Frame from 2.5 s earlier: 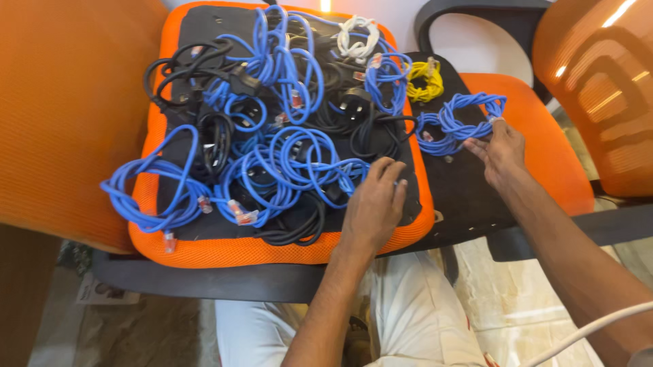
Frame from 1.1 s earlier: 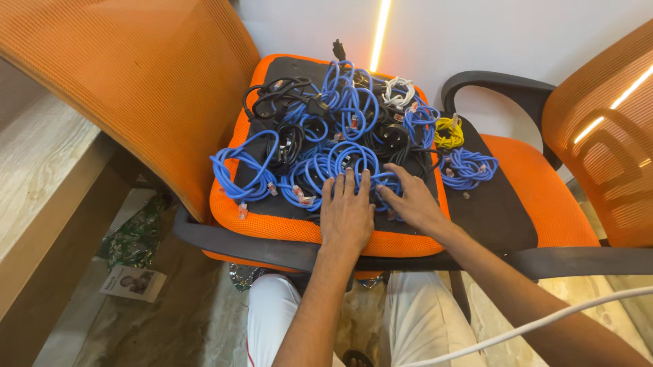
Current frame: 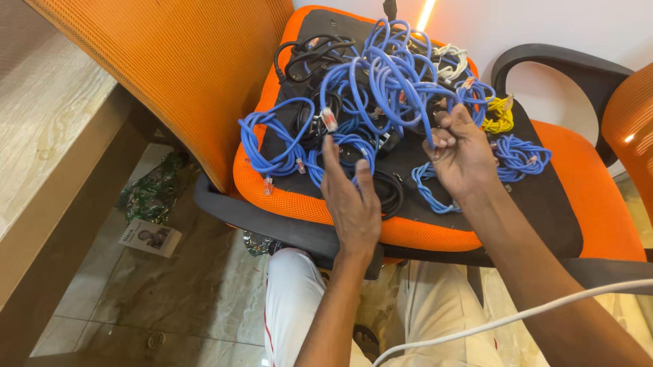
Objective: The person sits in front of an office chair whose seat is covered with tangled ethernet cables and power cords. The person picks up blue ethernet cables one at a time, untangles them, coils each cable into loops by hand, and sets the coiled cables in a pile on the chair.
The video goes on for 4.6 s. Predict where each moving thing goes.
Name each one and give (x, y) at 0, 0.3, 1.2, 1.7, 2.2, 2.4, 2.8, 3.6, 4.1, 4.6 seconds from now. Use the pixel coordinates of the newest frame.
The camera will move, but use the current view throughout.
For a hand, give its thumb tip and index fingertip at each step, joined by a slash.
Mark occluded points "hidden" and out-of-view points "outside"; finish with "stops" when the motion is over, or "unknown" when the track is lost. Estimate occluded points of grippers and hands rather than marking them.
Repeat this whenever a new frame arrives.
long blue ethernet cable: (383, 92) (382, 92) (438, 55) (430, 72) (409, 74) (432, 92) (439, 102) (395, 123) (404, 140) (357, 108)
left hand: (362, 163)/(327, 139) (301, 113)/(353, 103) (348, 61)/(363, 51) (425, 55)/(363, 15) (419, 81)/(382, 40) (428, 112)/(438, 86) (448, 107)/(432, 78) (380, 106)/(383, 96) (394, 121)/(396, 111) (317, 91)/(334, 83)
right hand: (455, 106)/(452, 108) (465, 98)/(457, 102) (526, 79)/(507, 71) (529, 79)/(511, 64) (483, 119)/(465, 102) (481, 104)/(478, 74) (485, 85)/(482, 74) (477, 103)/(474, 97) (470, 108)/(460, 108) (477, 117)/(473, 114)

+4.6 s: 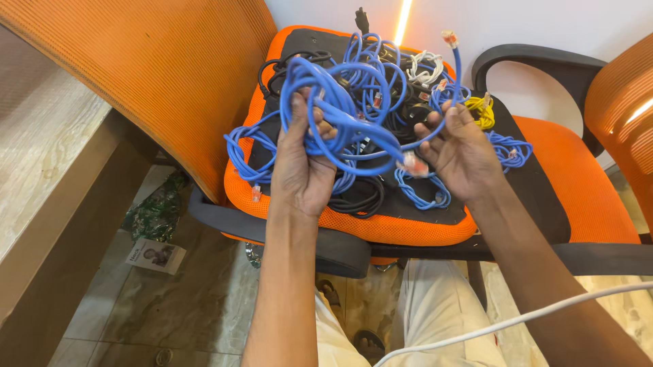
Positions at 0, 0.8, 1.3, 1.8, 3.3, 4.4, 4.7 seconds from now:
long blue ethernet cable: (337, 114) (358, 84) (350, 83) (353, 96) (374, 146) (359, 123) (400, 114)
left hand: (294, 101)/(310, 92) (340, 91)/(351, 85) (275, 83)/(321, 72) (324, 85)/(332, 82) (375, 173)/(374, 123) (378, 162)/(383, 130) (399, 183)/(414, 134)
right hand: (453, 115)/(448, 113) (393, 138)/(395, 126) (402, 147)/(404, 141) (369, 163)/(381, 161) (384, 193)/(379, 189) (422, 167)/(400, 172) (443, 140)/(438, 137)

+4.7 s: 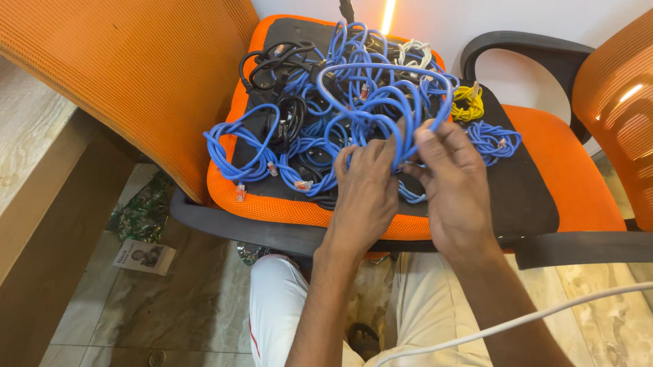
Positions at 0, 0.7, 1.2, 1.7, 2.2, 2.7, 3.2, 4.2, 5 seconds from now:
long blue ethernet cable: (388, 107) (348, 92) (398, 104) (384, 174) (390, 186) (388, 163) (366, 178) (356, 167) (345, 168)
left hand: (388, 179)/(402, 128) (302, 94)/(316, 56) (381, 99)/(371, 61) (374, 141)/(393, 159) (391, 184)/(402, 191) (328, 102)/(386, 122) (334, 123)/(360, 145) (329, 130)/(344, 133) (321, 137)/(334, 139)
right hand: (432, 134)/(427, 131) (443, 179)/(435, 166) (368, 189)/(365, 164) (448, 145)/(446, 121) (374, 163)/(376, 124) (386, 151)/(378, 147) (380, 174)/(363, 171) (377, 165)/(363, 150) (376, 154)/(366, 160)

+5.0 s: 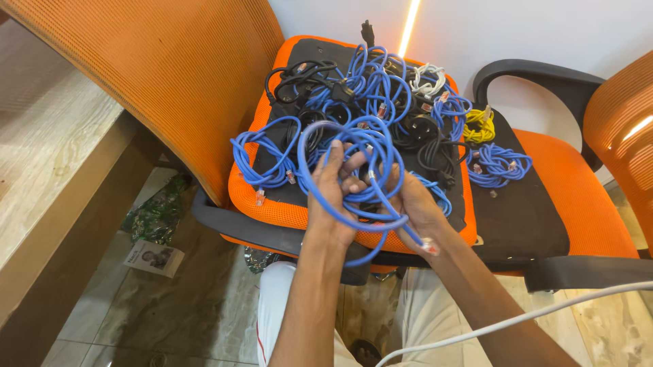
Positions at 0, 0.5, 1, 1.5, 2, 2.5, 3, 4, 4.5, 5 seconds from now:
long blue ethernet cable: (357, 175) (326, 174) (320, 172) (351, 182) (358, 178) (342, 169) (263, 130) (312, 127) (326, 117) (330, 131)
left hand: (335, 145)/(347, 148) (295, 135)/(310, 137) (286, 137)/(300, 139) (329, 149)/(341, 154) (346, 156)/(355, 162) (309, 142)/(314, 147) (206, 129)/(222, 118) (257, 105)/(284, 114) (265, 104)/(297, 101) (289, 110)/(309, 106)
right hand: (387, 163)/(377, 168) (375, 192)/(361, 188) (379, 219)/(371, 213) (376, 189)/(353, 181) (383, 185)/(370, 185) (387, 167)/(370, 154) (416, 175)/(417, 172) (509, 118)/(510, 106) (373, 152)/(388, 109) (379, 145)/(377, 130)

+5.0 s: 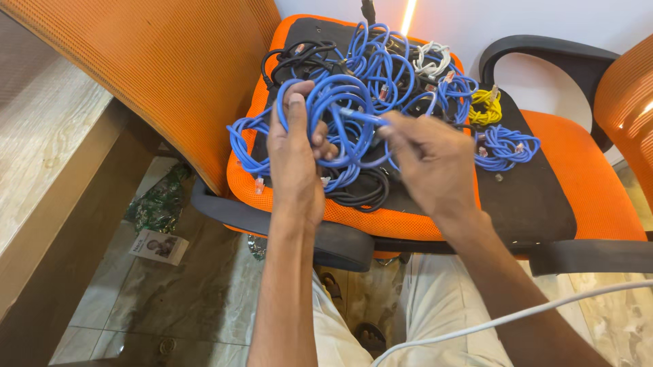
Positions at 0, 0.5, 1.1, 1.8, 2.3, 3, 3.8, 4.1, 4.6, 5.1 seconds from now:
long blue ethernet cable: (335, 120) (397, 134) (397, 139) (412, 140) (467, 99) (457, 137) (481, 135) (480, 134) (477, 122) (448, 125)
left hand: (292, 98)/(313, 94) (408, 126)/(432, 138) (391, 132)/(390, 110) (326, 100)/(229, 91) (407, 105)/(385, 84) (423, 105)/(422, 95) (337, 135)/(333, 128) (393, 165)/(367, 116) (469, 174)/(451, 159) (386, 112)/(391, 102)
right hand: (386, 135)/(385, 119) (399, 153)/(394, 144) (420, 150)/(404, 138) (458, 127)/(441, 140) (487, 95)/(465, 93) (433, 131)/(421, 102) (546, 108)/(520, 125) (491, 109)/(494, 100) (500, 104)/(496, 97) (472, 119)/(466, 114)

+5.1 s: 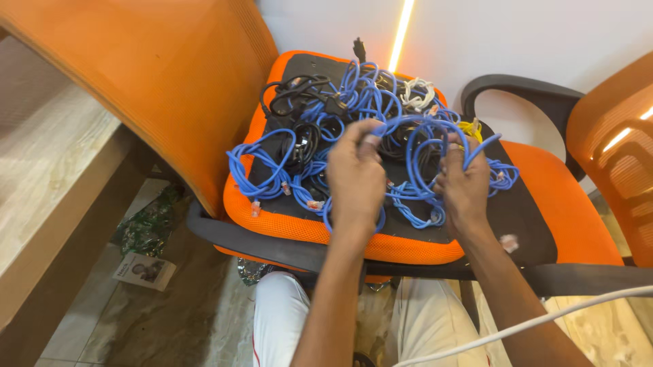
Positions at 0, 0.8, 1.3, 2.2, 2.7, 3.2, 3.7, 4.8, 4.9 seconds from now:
long blue ethernet cable: (428, 151) (392, 181) (444, 133) (354, 151) (372, 180) (413, 139) (386, 158) (440, 133) (442, 114)
left hand: (372, 139)/(376, 130) (227, 187)/(211, 172) (374, 110)/(342, 78) (206, 119)/(225, 119) (339, 143)/(340, 144) (342, 177)/(335, 191) (365, 162)/(354, 159) (354, 171)/(351, 180) (333, 175)/(331, 194)
right hand: (450, 145)/(445, 141) (489, 141)/(482, 134) (466, 115)/(443, 76) (582, 116)/(571, 116) (404, 157)/(410, 117) (478, 103)/(469, 114) (379, 172)/(368, 148) (435, 133)/(428, 134) (469, 106)/(461, 106)

